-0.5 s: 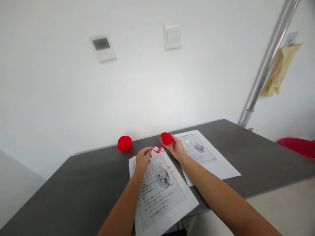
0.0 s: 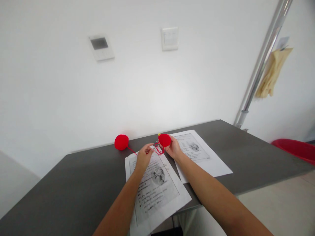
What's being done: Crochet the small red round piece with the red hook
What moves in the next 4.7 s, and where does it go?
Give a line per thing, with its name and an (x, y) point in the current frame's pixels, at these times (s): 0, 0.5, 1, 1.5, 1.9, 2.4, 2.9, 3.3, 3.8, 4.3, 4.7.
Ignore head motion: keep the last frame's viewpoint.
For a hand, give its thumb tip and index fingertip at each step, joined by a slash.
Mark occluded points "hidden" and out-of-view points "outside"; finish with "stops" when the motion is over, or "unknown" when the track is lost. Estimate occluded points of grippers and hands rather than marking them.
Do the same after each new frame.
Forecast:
small red round crochet piece: (165, 140) (163, 141) (162, 144) (161, 144) (161, 144) (164, 148) (167, 147) (165, 149) (168, 144) (176, 136) (175, 136)
left hand: (152, 150)/(153, 144) (134, 143)/(133, 143) (154, 151)/(157, 152) unknown
right hand: (167, 135)/(162, 135) (165, 136)/(160, 136) (163, 138)/(158, 138) (163, 138)/(157, 138) (162, 138)/(157, 139) (160, 139)/(154, 140) (162, 138)/(155, 138) (160, 140)/(152, 142) (165, 136)/(158, 136) (174, 132)/(169, 127) (173, 133)/(168, 128)

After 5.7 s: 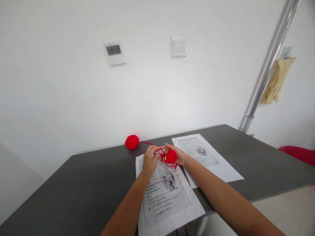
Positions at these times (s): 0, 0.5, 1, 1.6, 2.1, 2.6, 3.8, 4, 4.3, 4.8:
small red round crochet piece: (171, 157) (172, 149) (174, 145) (174, 145) (175, 145) (176, 144) (185, 137) (187, 137) (190, 136) (193, 135)
left hand: (154, 155)/(161, 149) (154, 155)/(162, 150) (154, 155)/(162, 150) (154, 155)/(162, 149) (154, 155)/(162, 149) (152, 154)/(154, 147) unknown
right hand: (165, 144)/(157, 149) (170, 139)/(162, 142) (173, 137)/(166, 138) (173, 137)/(168, 139) (174, 136)/(168, 138) (175, 136)/(169, 137) (186, 133)/(181, 129) (188, 133)/(183, 129) (191, 133)/(187, 129) (193, 133)/(189, 128)

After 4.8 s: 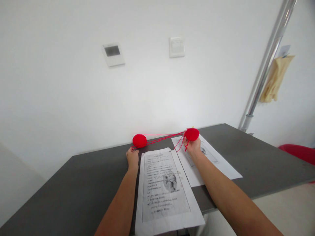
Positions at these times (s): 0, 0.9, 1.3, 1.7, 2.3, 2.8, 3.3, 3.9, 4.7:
small red round crochet piece: (192, 134) (192, 135) (182, 147) (175, 157) (175, 147) (167, 162) (165, 164) (167, 161) (163, 154)
red-handled crochet hook: hidden hidden (175, 142) (172, 149) (171, 150) (169, 152) (169, 150) (168, 150) (171, 148)
left hand: (138, 150)/(135, 145) (167, 166)/(164, 155) (162, 157)/(159, 146) (165, 154)/(166, 154) (146, 148)/(146, 140) (153, 155)/(157, 150) (150, 152)/(151, 145) (163, 156)/(164, 147) (160, 152)/(152, 140)
right hand: (192, 132)/(188, 127) (193, 132)/(189, 128) (179, 132)/(170, 134) (168, 139)/(159, 142) (177, 133)/(169, 138) (165, 142)/(161, 149) (162, 145)/(160, 152) (168, 142)/(161, 149) (165, 144)/(160, 147)

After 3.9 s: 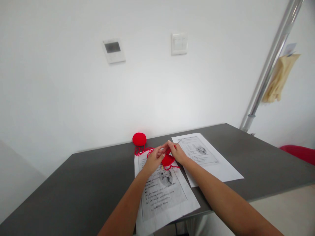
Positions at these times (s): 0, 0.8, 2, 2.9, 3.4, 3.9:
small red round crochet piece: (167, 160) (163, 154) (167, 158) (167, 159) (167, 154) (163, 156)
red-handled crochet hook: (168, 149) (171, 147) (172, 147) (172, 148) (175, 146) (172, 150)
left hand: (163, 155)/(164, 147) (160, 151)/(152, 139) (155, 144)/(156, 143) (157, 146)/(155, 143) (161, 149)/(163, 154) (162, 151)/(161, 145)
right hand: (168, 141)/(161, 148) (165, 143)/(160, 147) (165, 142)/(160, 150) (163, 143)/(161, 152) (168, 139)/(165, 149) (163, 145)/(163, 149)

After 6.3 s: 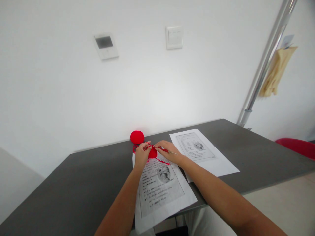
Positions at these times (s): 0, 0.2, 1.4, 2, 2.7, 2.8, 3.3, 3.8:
small red round crochet piece: (152, 153) (152, 153) (153, 159) (151, 155) (155, 151) (155, 149) (152, 153) (151, 157)
red-handled crochet hook: (164, 149) (165, 148) (171, 143) (168, 145) (166, 147) (167, 149) (167, 146) (167, 145)
left hand: (152, 148)/(152, 142) (152, 148)/(153, 143) (156, 154)/(156, 151) (153, 152)/(153, 149) (155, 147)/(155, 144) (156, 147)/(156, 143) (155, 150)/(156, 146) (154, 155)/(156, 146)
right hand: (157, 149)/(155, 149) (158, 148)/(156, 149) (162, 148)/(162, 149) (158, 147)/(156, 147) (158, 146)/(155, 147) (158, 147)/(155, 147) (157, 147)/(155, 148) (156, 148)/(156, 150)

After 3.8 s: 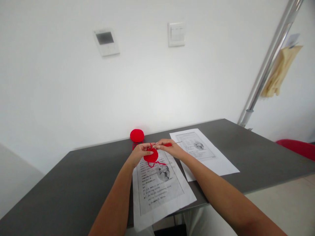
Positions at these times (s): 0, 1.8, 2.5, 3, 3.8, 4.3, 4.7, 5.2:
small red round crochet piece: (151, 155) (140, 162) (143, 164) (141, 162) (148, 157) (150, 153) stops
left hand: (154, 153)/(156, 144) (146, 159)/(150, 152) (148, 161)/(151, 156) (147, 160)/(151, 155) (153, 153)/(155, 143) (155, 149)/(155, 142) stops
right hand: (156, 147)/(155, 148) (157, 152)/(156, 153) (159, 153)/(157, 154) (159, 154)/(156, 155) (156, 151)/(155, 149) (157, 147)/(157, 146) (158, 145)/(157, 145) (160, 146)/(159, 147)

